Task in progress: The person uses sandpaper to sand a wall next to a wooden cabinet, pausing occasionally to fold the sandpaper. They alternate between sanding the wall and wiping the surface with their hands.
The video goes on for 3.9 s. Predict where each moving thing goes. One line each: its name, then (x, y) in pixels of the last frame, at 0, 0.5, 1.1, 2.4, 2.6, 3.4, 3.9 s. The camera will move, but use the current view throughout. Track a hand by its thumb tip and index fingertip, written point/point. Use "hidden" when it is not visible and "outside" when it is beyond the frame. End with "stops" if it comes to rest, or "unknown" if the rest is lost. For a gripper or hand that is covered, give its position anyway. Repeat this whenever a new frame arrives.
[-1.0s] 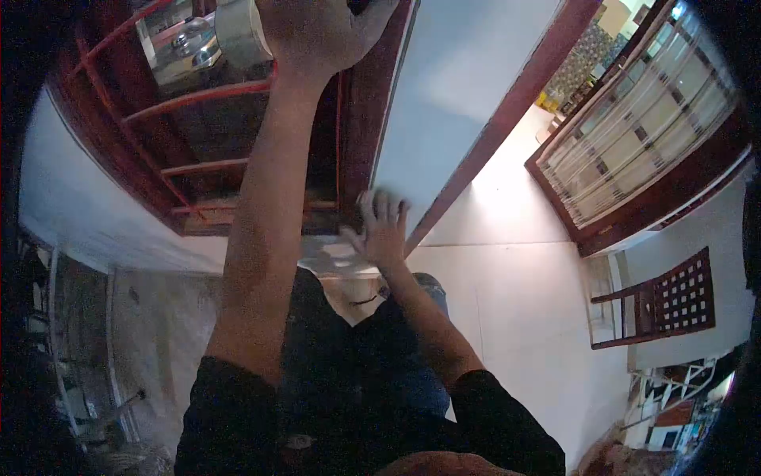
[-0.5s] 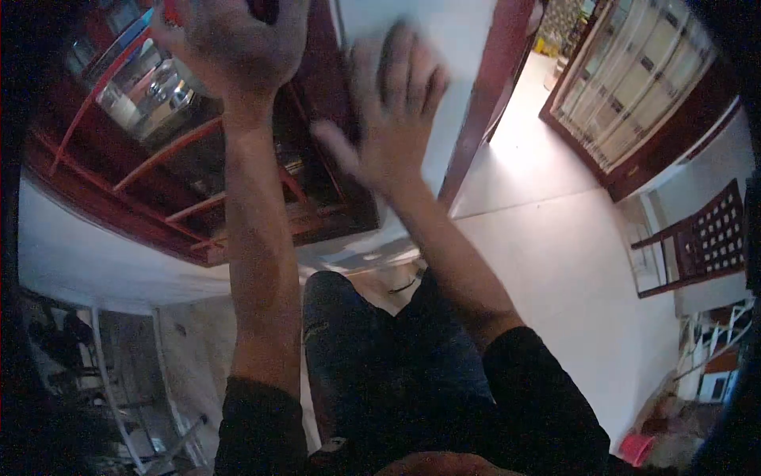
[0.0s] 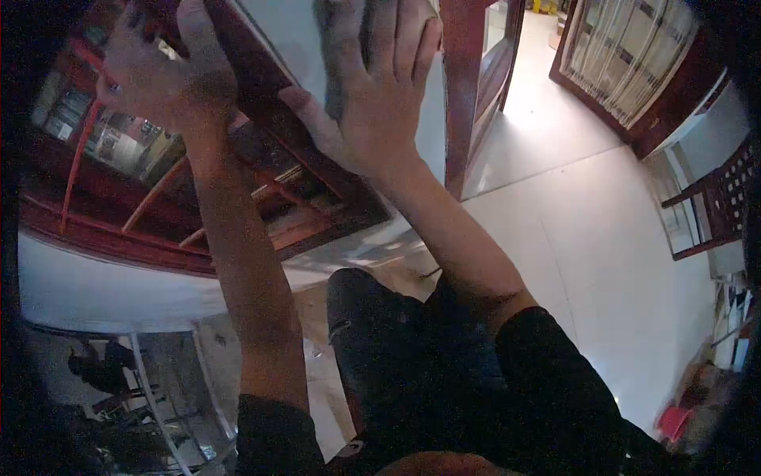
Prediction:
folded piece of sandpaper: (366, 50) (391, 144) (409, 164) (404, 178) (375, 34) (347, 57) (337, 73)
left hand: (196, 0)/(141, 12) outside/(142, 7) outside/(131, 11) outside/(119, 20) outside/(121, 14) outside/(125, 14) outside/(127, 9)
right hand: (288, 111)/(337, 14) (344, 185)/(368, 131) (368, 195)/(390, 145) (373, 206)/(383, 162) (316, 112)/(344, 17) (287, 140)/(305, 59) (292, 158)/(298, 91)

